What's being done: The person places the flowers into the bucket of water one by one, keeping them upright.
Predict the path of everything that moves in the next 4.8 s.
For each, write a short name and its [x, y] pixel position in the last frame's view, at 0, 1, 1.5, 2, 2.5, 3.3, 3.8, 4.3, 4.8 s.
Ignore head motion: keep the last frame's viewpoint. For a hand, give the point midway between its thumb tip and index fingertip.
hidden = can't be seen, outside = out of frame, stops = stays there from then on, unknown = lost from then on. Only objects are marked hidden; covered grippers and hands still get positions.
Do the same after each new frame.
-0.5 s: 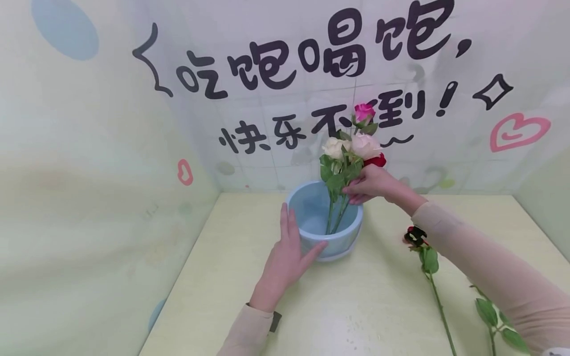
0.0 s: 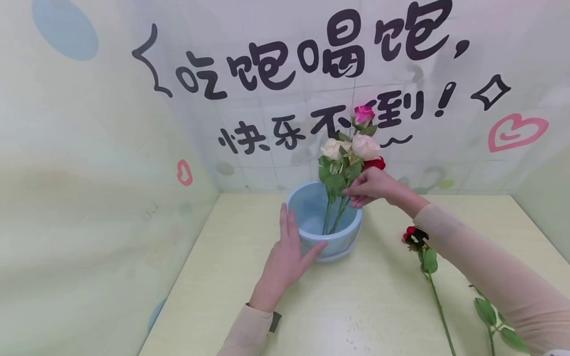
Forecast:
large red rose: [427, 261] [427, 261] [427, 261] [428, 261] [426, 260] [423, 249] [431, 198] [436, 117] [388, 129]
right hand: [339, 195] [425, 241] [422, 287] [421, 286] [420, 280] [417, 268] [418, 220] [407, 147] [366, 153]

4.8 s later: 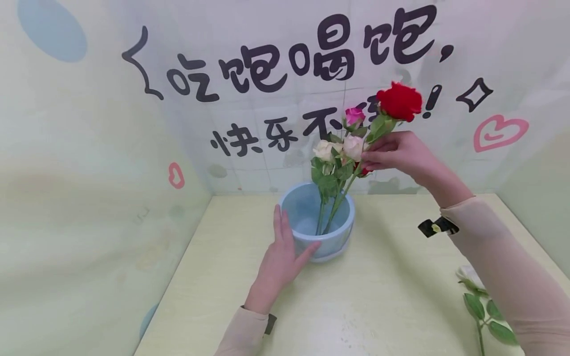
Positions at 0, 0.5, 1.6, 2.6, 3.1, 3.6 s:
large red rose: [378, 131] [357, 153] [351, 174] [353, 175] [357, 175] [366, 184]
right hand: [357, 154] [343, 177] [338, 196] [338, 200] [340, 199] [345, 205]

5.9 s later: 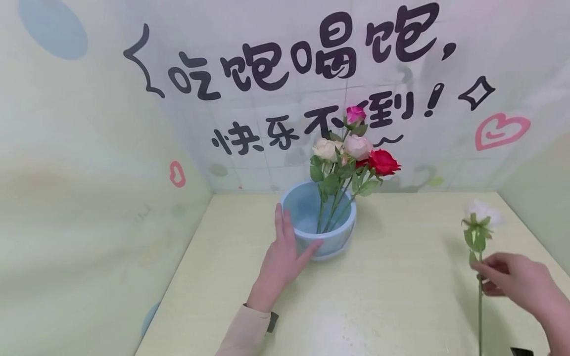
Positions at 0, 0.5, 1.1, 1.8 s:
white rose: [479, 251] [446, 180] [407, 114] [357, 155]
right hand: [466, 269] [427, 198] [385, 134] [347, 174]

